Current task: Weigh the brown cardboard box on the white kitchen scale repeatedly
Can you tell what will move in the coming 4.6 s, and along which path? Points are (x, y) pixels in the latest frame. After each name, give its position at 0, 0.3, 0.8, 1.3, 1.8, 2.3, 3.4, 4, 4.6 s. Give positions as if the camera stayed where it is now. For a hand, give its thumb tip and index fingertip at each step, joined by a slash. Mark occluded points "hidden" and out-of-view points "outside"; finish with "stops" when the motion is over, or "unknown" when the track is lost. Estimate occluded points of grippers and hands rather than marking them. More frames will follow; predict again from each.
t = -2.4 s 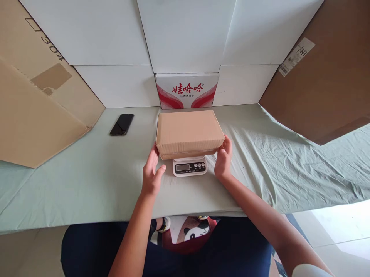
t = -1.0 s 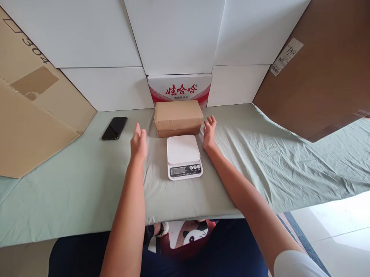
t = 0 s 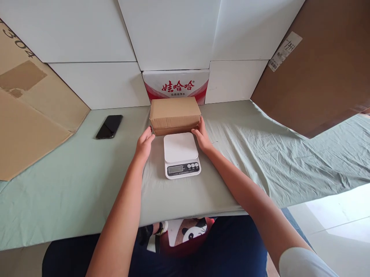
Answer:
small brown cardboard box: (175, 115) (173, 113) (180, 134) (180, 134) (182, 134) (182, 134) (182, 134) (178, 113) (175, 114)
left hand: (156, 134)/(152, 125) (156, 134)/(151, 123) (156, 165)/(149, 152) (156, 168)/(149, 155) (157, 169)/(148, 153) (152, 170)/(141, 152) (157, 169)/(146, 148) (157, 143)/(151, 124) (154, 126)/(155, 119)
right hand: (191, 128)/(197, 114) (189, 130)/(196, 114) (202, 156)/(208, 136) (202, 157)/(208, 138) (204, 156)/(211, 138) (222, 145)/(223, 134) (215, 149)/(212, 134) (202, 131)/(205, 117) (194, 120)/(197, 115)

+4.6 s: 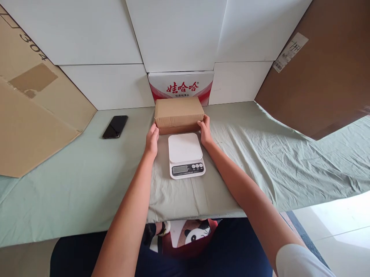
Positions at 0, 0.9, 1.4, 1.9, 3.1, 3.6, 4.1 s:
small brown cardboard box: (179, 115) (180, 115) (180, 115) (179, 112) (186, 134) stops
left hand: (159, 127)/(160, 119) (160, 126)/(162, 122) (160, 127)/(162, 121) (158, 127)/(162, 122) (159, 163)/(156, 145) (157, 163)/(156, 146) (153, 162)/(149, 145)
right hand: (198, 121)/(201, 116) (200, 124)/(198, 115) (198, 123)/(197, 115) (195, 124)/(198, 112) (209, 153)/(211, 139) (208, 152)/(211, 139) (212, 150)/(216, 136)

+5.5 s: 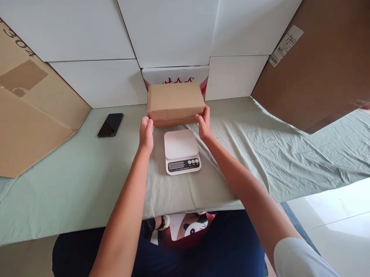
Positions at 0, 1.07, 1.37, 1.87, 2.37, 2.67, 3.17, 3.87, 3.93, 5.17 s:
small brown cardboard box: (176, 104) (176, 112) (176, 112) (176, 112) (177, 116) (181, 123) (182, 128) stops
left hand: (151, 118)/(155, 118) (131, 120)/(132, 117) (138, 120)/(139, 115) (153, 122)/(157, 119) unknown
right hand: (196, 114)/(199, 106) (206, 116)/(207, 116) (202, 115)/(202, 110) (193, 121)/(191, 113) (199, 137)/(203, 121) (203, 144)/(204, 129) (203, 145)/(205, 133) (203, 146)/(205, 135) (203, 146)/(204, 135) (220, 135)/(221, 126)

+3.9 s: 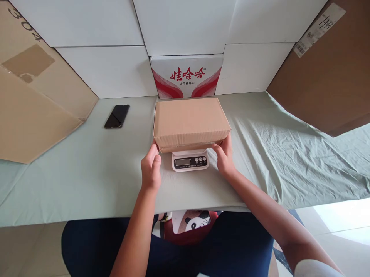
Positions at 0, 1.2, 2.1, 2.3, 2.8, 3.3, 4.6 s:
small brown cardboard box: (191, 124) (190, 125) (190, 125) (190, 125) (190, 125) (190, 101) (185, 106)
left hand: (158, 153)/(162, 139) (145, 152)/(144, 134) stops
right hand: (213, 144)/(215, 132) (232, 133)/(232, 123) (231, 131)/(228, 124) (231, 131)/(228, 124) (230, 131)/(227, 124) (216, 116)/(217, 102) (221, 109)/(229, 102)

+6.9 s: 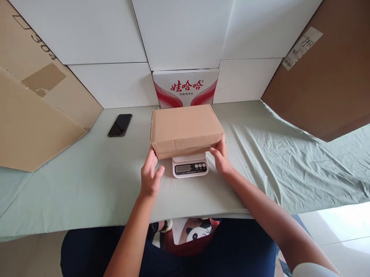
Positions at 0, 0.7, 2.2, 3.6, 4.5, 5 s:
small brown cardboard box: (187, 131) (190, 133) (189, 133) (189, 134) (185, 114) (185, 115)
left hand: (162, 166)/(153, 145) (164, 165)/(158, 147) (150, 161)/(143, 144) (165, 162)/(159, 143) (163, 125)/(165, 122) (161, 125)/(163, 120)

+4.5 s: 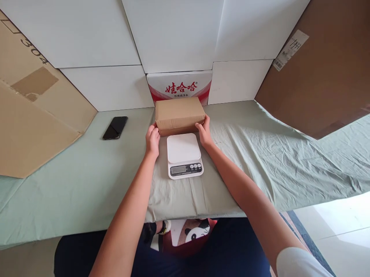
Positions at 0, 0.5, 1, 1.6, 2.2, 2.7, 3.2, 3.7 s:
small brown cardboard box: (180, 115) (179, 116) (180, 117) (180, 116) (180, 116) (180, 116) (180, 117) (183, 132)
left hand: (158, 127)/(160, 123) (156, 127)/(158, 122) (154, 128)/(155, 123) (155, 128)/(157, 122) (158, 129)/(159, 123) (160, 129)/(161, 123) (157, 149)/(155, 131) (161, 171)/(149, 148)
right hand: (196, 123)/(201, 115) (196, 124)/(202, 114) (201, 122)/(204, 115) (201, 122)/(202, 116) (201, 122)/(202, 116) (197, 124)/(197, 116) (202, 143)/(208, 122) (206, 154)/(211, 134)

